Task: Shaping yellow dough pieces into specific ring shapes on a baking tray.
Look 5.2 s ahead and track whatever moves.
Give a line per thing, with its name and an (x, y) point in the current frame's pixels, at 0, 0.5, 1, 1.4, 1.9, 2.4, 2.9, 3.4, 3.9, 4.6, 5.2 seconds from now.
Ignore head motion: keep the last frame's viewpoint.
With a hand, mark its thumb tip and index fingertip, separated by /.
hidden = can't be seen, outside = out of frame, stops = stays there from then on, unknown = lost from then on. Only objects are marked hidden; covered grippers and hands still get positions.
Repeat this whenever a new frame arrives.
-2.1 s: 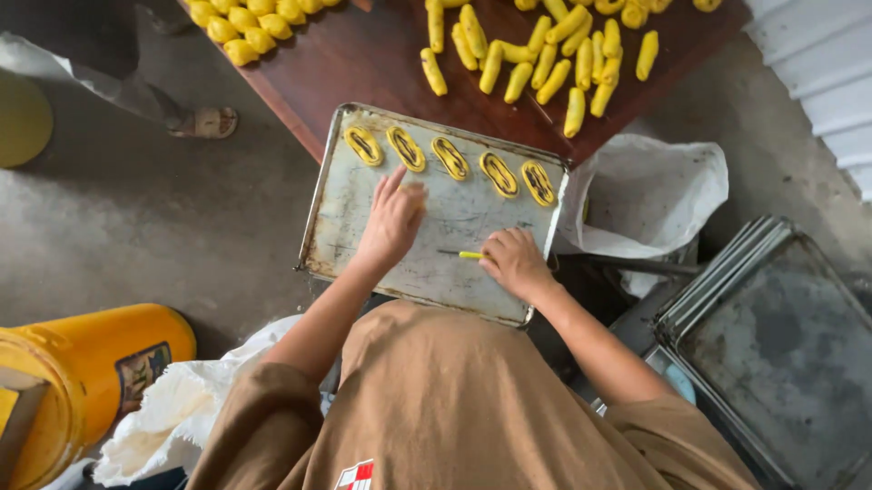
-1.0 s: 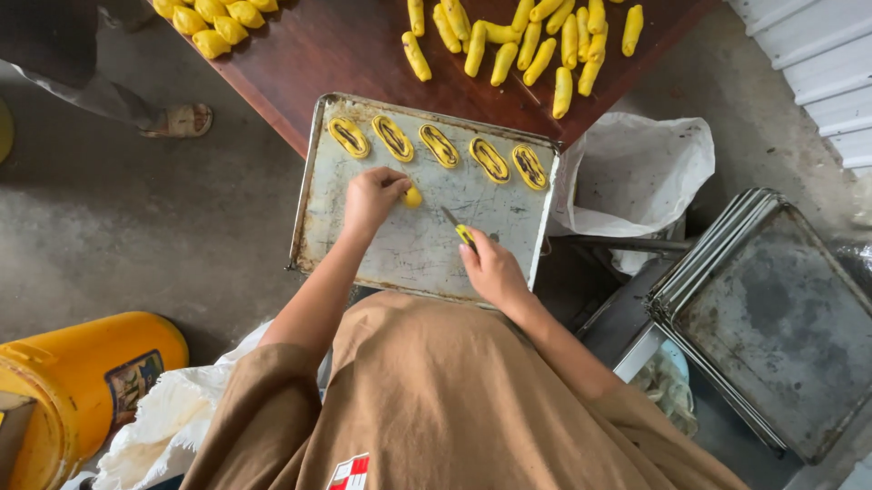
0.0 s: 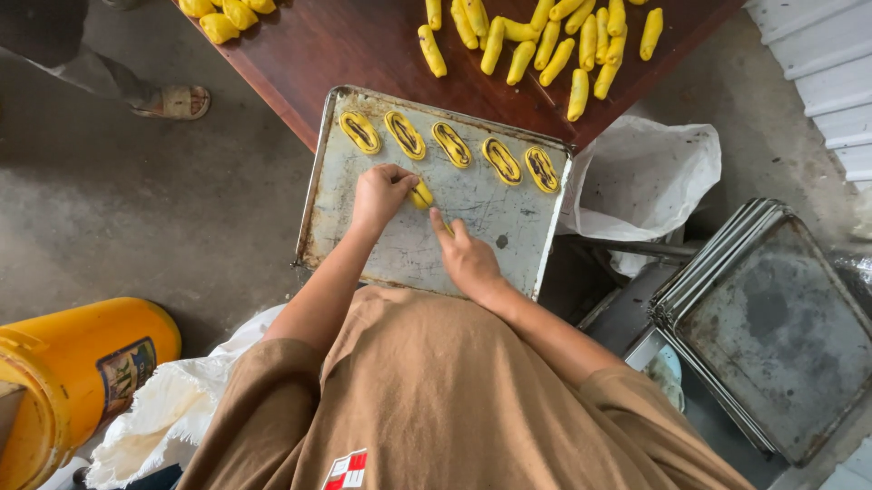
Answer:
yellow utility knife: (444, 225) (441, 223) (481, 260) (489, 261) (498, 264) (498, 264) (498, 264) (492, 280) (495, 256) (463, 236) (457, 233)
yellow filled dough piece: (420, 193) (421, 195) (431, 192) (429, 191) (386, 191) (372, 181) (365, 184) stops
yellow filled dough piece: (432, 50) (432, 50) (432, 50) (432, 50) (432, 50) (432, 50) (409, 111) (440, 207) (446, 212) stops
left hand: (414, 179)/(410, 176) (416, 179)/(411, 177) (433, 195)/(431, 184) (403, 175)/(409, 178) (383, 180)/(380, 162) (369, 185)/(369, 167) (397, 172)/(377, 142) (442, 240)/(445, 226) (439, 202)/(436, 195) stops
right hand: (449, 249)/(437, 210) (448, 248)/(433, 211) (488, 267)/(493, 234) (434, 201)/(432, 185) (401, 200)/(401, 187) (430, 117)/(436, 104) (438, 128)/(436, 115) (488, 291)/(502, 284) (490, 270)/(496, 248) (463, 264)/(458, 225) (456, 259)/(453, 221)

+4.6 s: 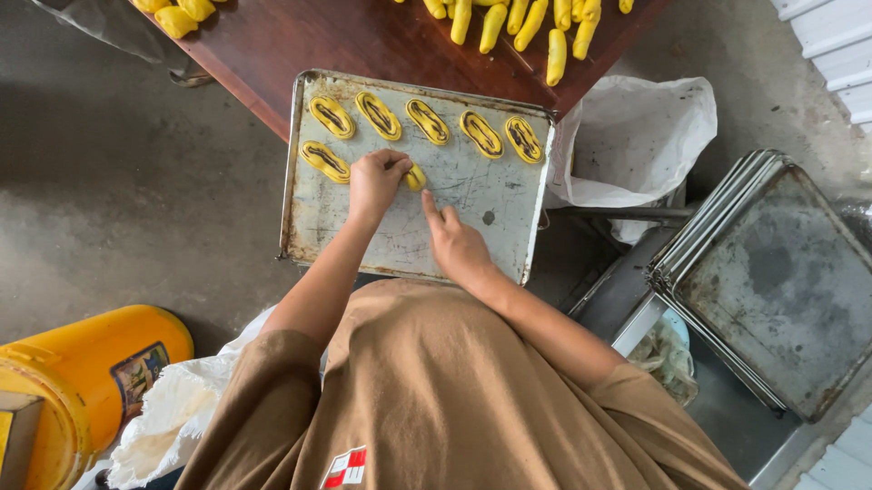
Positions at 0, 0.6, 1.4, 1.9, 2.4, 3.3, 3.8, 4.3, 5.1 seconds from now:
yellow utility knife: (432, 204) (426, 202) (469, 228) (501, 249) (501, 249) (501, 249) (477, 272) (515, 256) (492, 253)
yellow filled dough piece: (413, 176) (412, 177) (417, 167) (405, 162) (396, 161) (381, 195) stops
yellow filled dough piece: hidden hidden hidden hidden hidden (439, 99) (414, 203) (438, 212) (445, 216)
left hand: (408, 163)/(403, 157) (406, 162)/(401, 157) (398, 153)/(401, 155) (396, 152)/(398, 138) (387, 151)/(388, 134) (392, 175)/(378, 143) (420, 219)/(425, 200) (449, 227)/(436, 221) (443, 210)/(441, 203)
right hand: (437, 234)/(429, 193) (431, 229)/(424, 189) (424, 172)/(421, 158) (418, 171)/(410, 153) (419, 179)/(421, 159) (454, 111)/(443, 107) (477, 283)/(483, 263) (507, 264)/(511, 242) (494, 273)/(486, 235)

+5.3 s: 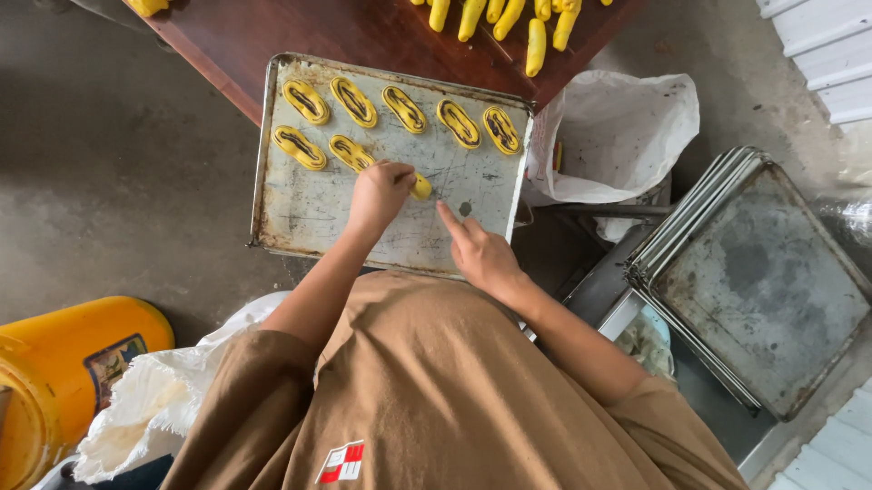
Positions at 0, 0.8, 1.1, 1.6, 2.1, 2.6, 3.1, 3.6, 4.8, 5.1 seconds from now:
yellow utility knife: (446, 211) (435, 205) (432, 202) (485, 206) (501, 189) (501, 189) (501, 189) (501, 189) (536, 204) (525, 210)
yellow filled dough piece: (418, 185) (419, 184) (415, 183) (425, 179) (418, 165) (430, 171) (424, 151) stops
yellow filled dough piece: (439, 14) (439, 14) (439, 14) (439, 14) (439, 14) (439, 14) (439, 14) outside (411, 215) (452, 224)
left hand: (412, 177)/(409, 169) (411, 173)/(409, 168) (409, 172)/(407, 167) (426, 179)/(428, 170) (427, 171)/(421, 155) (414, 153)/(407, 145) (415, 170)/(420, 149) (371, 127)/(362, 103) (420, 247)/(424, 231) (443, 247)/(459, 231)
right hand: (455, 243)/(443, 202) (445, 232)/(431, 195) (440, 229)/(426, 192) (472, 215)/(478, 176) (442, 171)/(434, 156) (442, 182)/(449, 166) (459, 133)/(464, 129) (458, 9)/(467, 12) (536, 220)/(536, 212) (518, 223)/(513, 211)

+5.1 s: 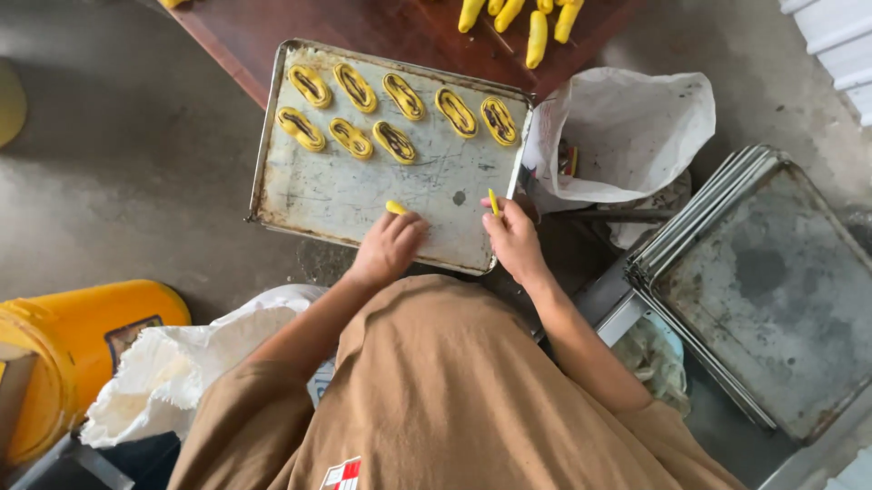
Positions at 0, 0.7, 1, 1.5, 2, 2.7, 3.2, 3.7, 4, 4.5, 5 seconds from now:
yellow utility knife: (493, 204) (449, 208) (409, 214) (403, 213) (407, 217) (463, 200) (463, 219) (463, 219) (463, 219) (463, 219) (467, 167)
yellow filled dough piece: (398, 210) (374, 192) (376, 193) (384, 191) (384, 192) (379, 186) (395, 170) (399, 180) (409, 177) (420, 148) (420, 148)
yellow filled dough piece: (469, 14) (469, 14) (469, 14) (469, 14) (469, 14) (469, 14) (469, 14) (469, 14) (469, 14) (452, 43) (422, 102)
left hand: (410, 239)/(425, 223) (390, 224)/(397, 212) (370, 184)/(369, 174) (377, 181)/(374, 173) (374, 180)/(372, 175) (388, 187)/(384, 179) (397, 182)/(389, 158) (386, 165)/(384, 154) (401, 196)/(411, 178) (356, 172)/(348, 144) (377, 220)/(381, 179)
right hand: (487, 218)/(484, 206) (456, 230)/(452, 191) (425, 243)/(404, 206) (414, 240)/(397, 201) (414, 236)/(394, 202) (445, 205)/(454, 166) (412, 185)/(408, 166) (405, 193)/(415, 182) (429, 150)/(430, 137) (453, 48)/(461, 35) (472, 182)/(478, 170)

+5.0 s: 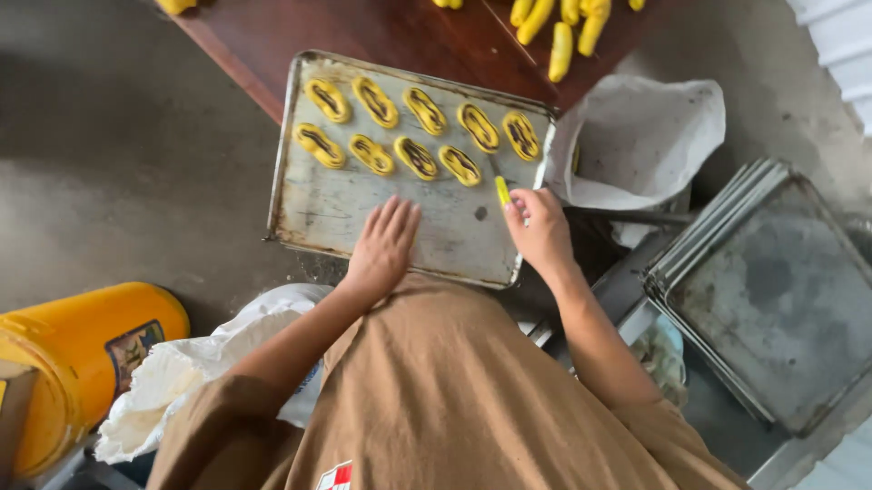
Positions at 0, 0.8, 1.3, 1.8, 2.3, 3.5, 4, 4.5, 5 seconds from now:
yellow utility knife: (503, 192) (506, 202) (522, 213) (458, 238) (446, 235) (465, 277) (459, 292) stops
yellow filled dough piece: (453, 125) (409, 244) (423, 231) (428, 217) (434, 209) (435, 217) (468, 233) (476, 228) (479, 223)
left hand: (411, 245)/(414, 205) (413, 249)/(416, 235) (429, 257)/(433, 245) (420, 201)/(419, 191) (424, 191)/(418, 190) (432, 197)/(424, 196) (450, 217)/(453, 207) (458, 218)/(455, 204) (475, 255)/(479, 218)
right hand: (508, 207)/(514, 195) (505, 212)/(512, 200) (516, 225)/(519, 209) (463, 268)/(456, 229) (452, 262)/(444, 221) (460, 275)/(462, 243) (471, 241)/(470, 219) (483, 235)/(484, 221) (510, 188)/(518, 175)

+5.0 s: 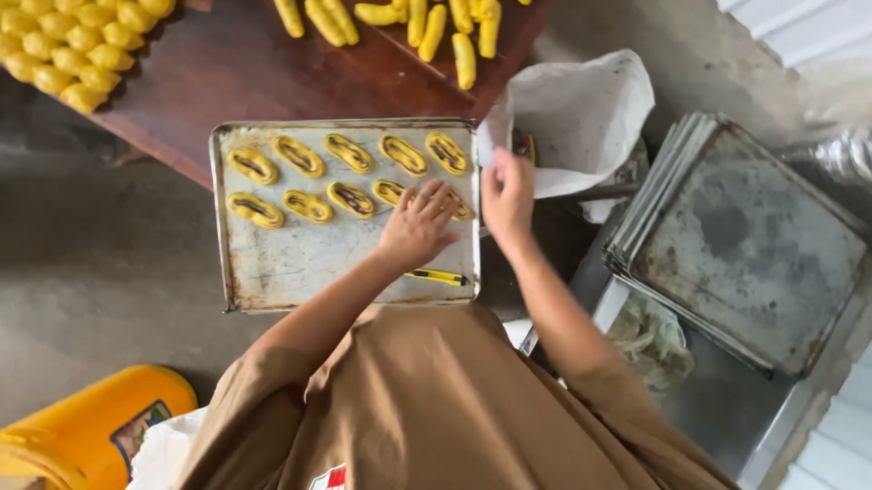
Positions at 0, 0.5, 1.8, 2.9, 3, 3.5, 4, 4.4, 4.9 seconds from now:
yellow utility knife: (436, 276) (436, 276) (378, 243) (355, 246) (356, 244) (411, 231) (404, 226) stops
yellow filled dough piece: (465, 61) (505, 79) (334, 233) (339, 226) (340, 225) (332, 236) (338, 227) (286, 234) (256, 207)
left hand: (454, 238)/(457, 200) (390, 189)/(385, 169) (330, 219)/(326, 213) (328, 207)/(324, 207) (328, 206)/(325, 207) (348, 224)/(322, 201) (319, 219)/(323, 214) (259, 217)/(261, 208) (255, 188)/(248, 181)
right hand: (487, 168)/(494, 155) (509, 78)/(510, 85) (398, 264)/(376, 228) (375, 263)/(353, 228) (376, 260)/(354, 227) (425, 242)/(418, 198) (354, 226)/(347, 208) (307, 239)/(301, 219) (293, 223)/(301, 208)

